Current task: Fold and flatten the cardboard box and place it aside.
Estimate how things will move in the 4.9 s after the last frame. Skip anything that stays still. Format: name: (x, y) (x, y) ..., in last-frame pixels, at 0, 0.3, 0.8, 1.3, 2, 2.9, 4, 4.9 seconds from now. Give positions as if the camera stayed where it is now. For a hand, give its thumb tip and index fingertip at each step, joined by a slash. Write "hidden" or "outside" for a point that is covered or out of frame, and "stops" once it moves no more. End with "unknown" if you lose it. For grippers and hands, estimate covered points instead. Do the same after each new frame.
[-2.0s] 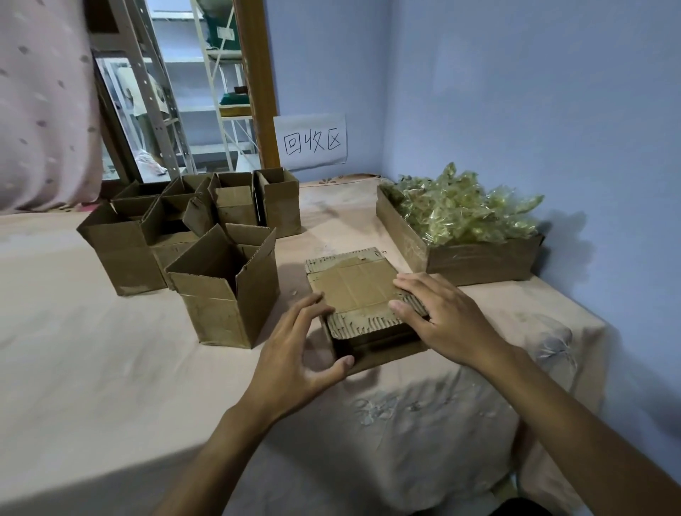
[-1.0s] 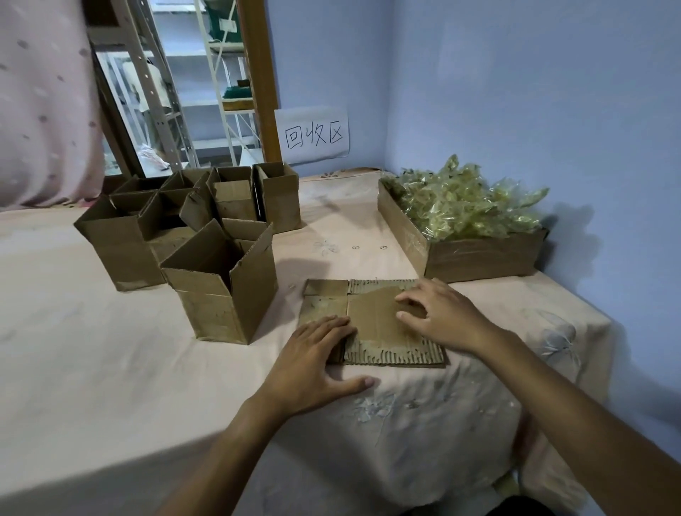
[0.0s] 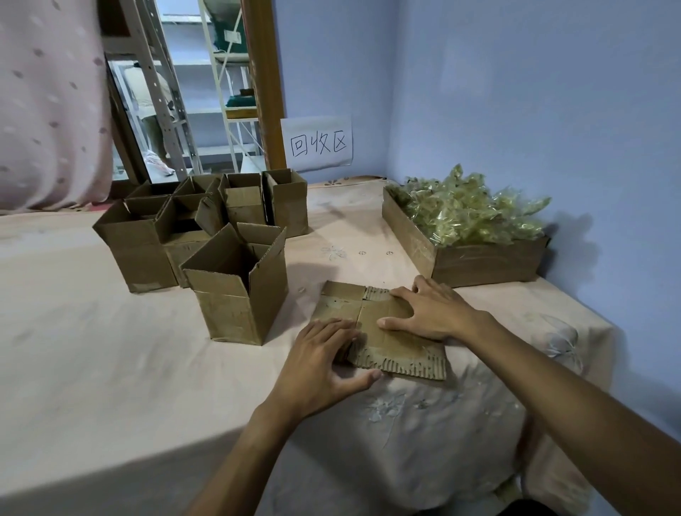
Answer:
small cardboard box with torn flaps: (380, 331) (364, 330) (362, 334) (365, 323) (367, 322) (346, 270) (353, 228) (352, 224)
left hand: (382, 371)/(364, 334) (380, 388)/(367, 346) (373, 394)/(351, 331) (374, 368)/(358, 327) (357, 364)/(344, 331) (348, 310)/(329, 269) (356, 255)/(337, 239) (346, 243)/(340, 243)
right hand: (377, 319)/(394, 294) (395, 333)/(417, 324) (392, 365)/(402, 334) (393, 364)/(394, 327) (399, 360)/(399, 321) (373, 289)/(381, 266) (374, 247)/(379, 235) (365, 246)/(371, 234)

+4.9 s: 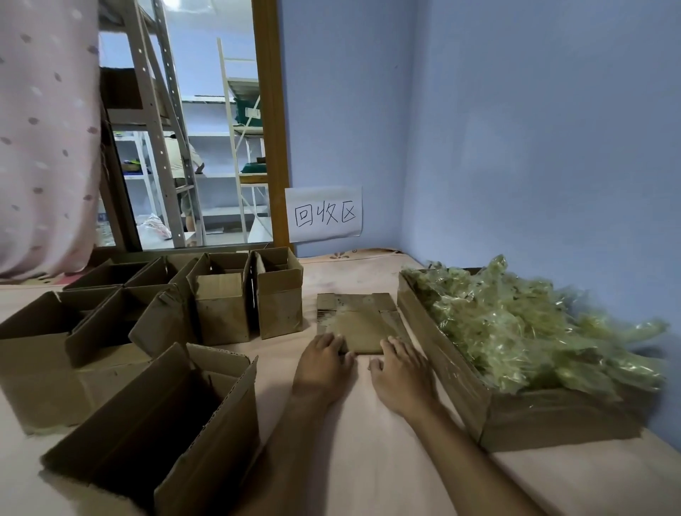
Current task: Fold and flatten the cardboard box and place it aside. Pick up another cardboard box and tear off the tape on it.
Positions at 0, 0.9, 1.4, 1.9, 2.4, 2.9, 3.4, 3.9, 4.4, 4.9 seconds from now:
small taped cardboard box: (165, 436) (165, 436) (165, 436) (175, 450) (145, 483) (248, 515) outside outside outside outside
left hand: (351, 351)/(343, 346) outside outside outside outside outside outside outside outside outside
right hand: (376, 355)/(384, 335) (404, 465)/(403, 425) (306, 476)/(307, 421) (249, 443)/(251, 386) (256, 458)/(245, 411) outside/(346, 468) outside outside outside/(425, 504) outside/(494, 513)

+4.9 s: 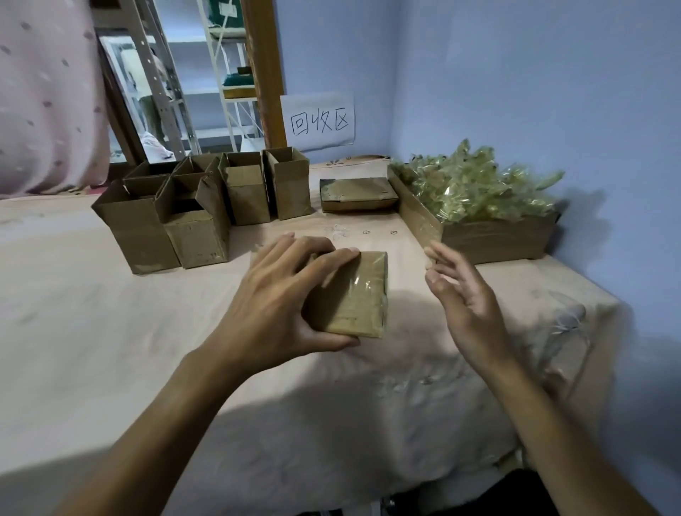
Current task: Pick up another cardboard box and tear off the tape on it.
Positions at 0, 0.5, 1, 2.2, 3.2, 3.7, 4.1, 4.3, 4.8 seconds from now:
small taped cardboard box: (335, 293) (367, 307) (368, 310) (341, 279) (347, 270) (341, 271) stops
left hand: (361, 338)/(348, 247) (386, 357)/(369, 268) (396, 362)/(368, 270) (362, 325)/(339, 249) (360, 316)/(349, 238) stops
right hand: (429, 273)/(426, 243) (401, 309)/(394, 281) (412, 302)/(405, 290) (376, 258)/(373, 257) (377, 242)/(380, 242) (374, 248)/(377, 245) (377, 248)/(378, 245) (385, 246)/(380, 245) (381, 255)/(376, 246)

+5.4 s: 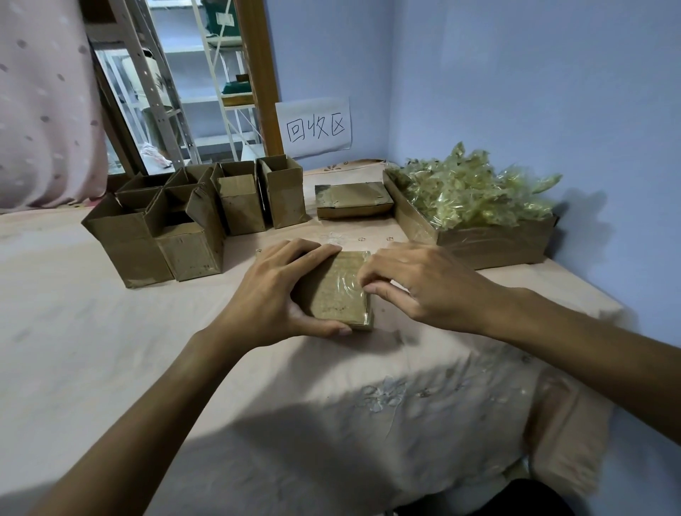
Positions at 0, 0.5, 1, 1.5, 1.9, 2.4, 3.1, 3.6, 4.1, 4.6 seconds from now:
left hand: (348, 331)/(336, 248) (349, 329)/(336, 247) (349, 329)/(337, 247) (348, 325)/(336, 246) (353, 322)/(336, 240) (350, 305)/(333, 234) stops
right hand: (366, 284)/(364, 282) (361, 290)/(371, 282) (371, 293)/(366, 275) (386, 302)/(362, 301) (375, 316)/(376, 306) (382, 297)/(374, 287) (379, 291)/(373, 280) (378, 296)/(381, 287) (378, 290)/(381, 287) (380, 296)/(381, 294)

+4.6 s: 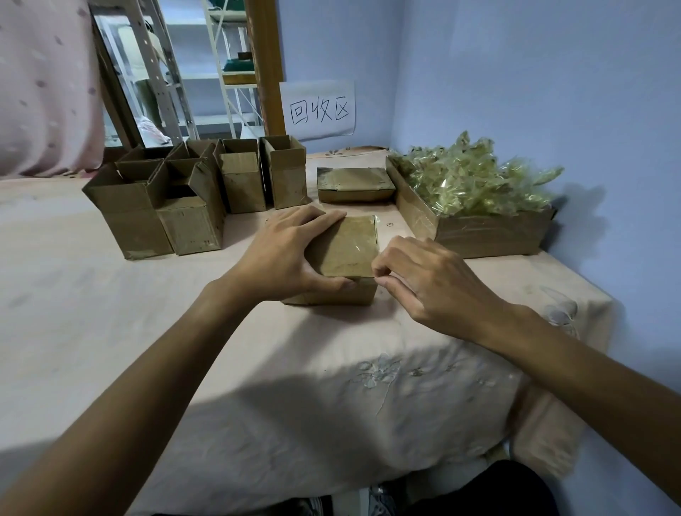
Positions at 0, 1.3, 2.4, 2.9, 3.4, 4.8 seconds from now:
small taped cardboard box: (335, 260) (337, 258) (338, 259) (337, 260) (337, 268) (337, 277)
left hand: (350, 280)/(339, 210) (353, 281)/(340, 211) (354, 288)/(341, 215) (353, 292)/(340, 217) (353, 307)/(339, 227) (360, 316)/(340, 237)
right hand: (382, 274)/(383, 272) (378, 278)/(392, 287) (402, 247)/(412, 257) (380, 261)/(386, 254) (383, 265)/(393, 252) (382, 242)/(384, 242)

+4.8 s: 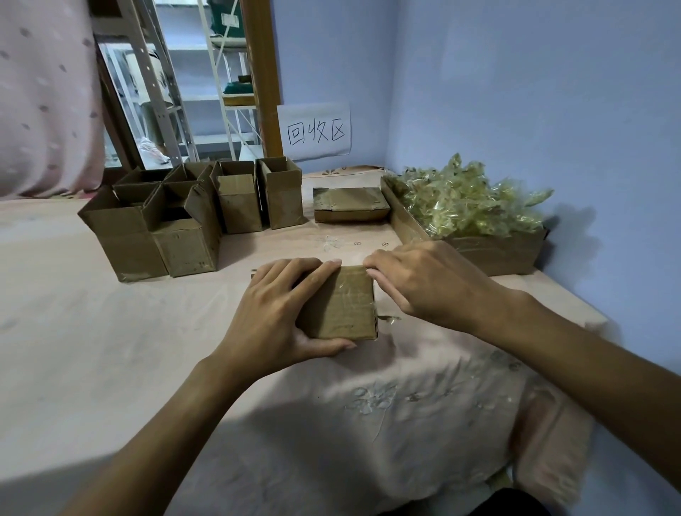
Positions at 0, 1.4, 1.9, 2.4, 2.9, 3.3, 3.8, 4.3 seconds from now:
small taped cardboard box: (330, 302) (335, 303) (359, 299) (347, 302) (343, 305) (340, 307) (338, 304) (335, 298)
left hand: (353, 342)/(333, 262) (359, 341)/(339, 261) (379, 336)/(368, 255) (368, 341)/(350, 266) (365, 346)/(344, 273) (365, 345)/(342, 274) (362, 344)/(340, 270) (358, 335)/(337, 261)
right hand: (374, 267)/(377, 266) (365, 276)/(373, 262) (405, 262)/(413, 269) (387, 277)/(388, 273) (388, 273)/(392, 282) (392, 275)/(394, 287) (395, 274)/(399, 286) (399, 285)/(404, 296)

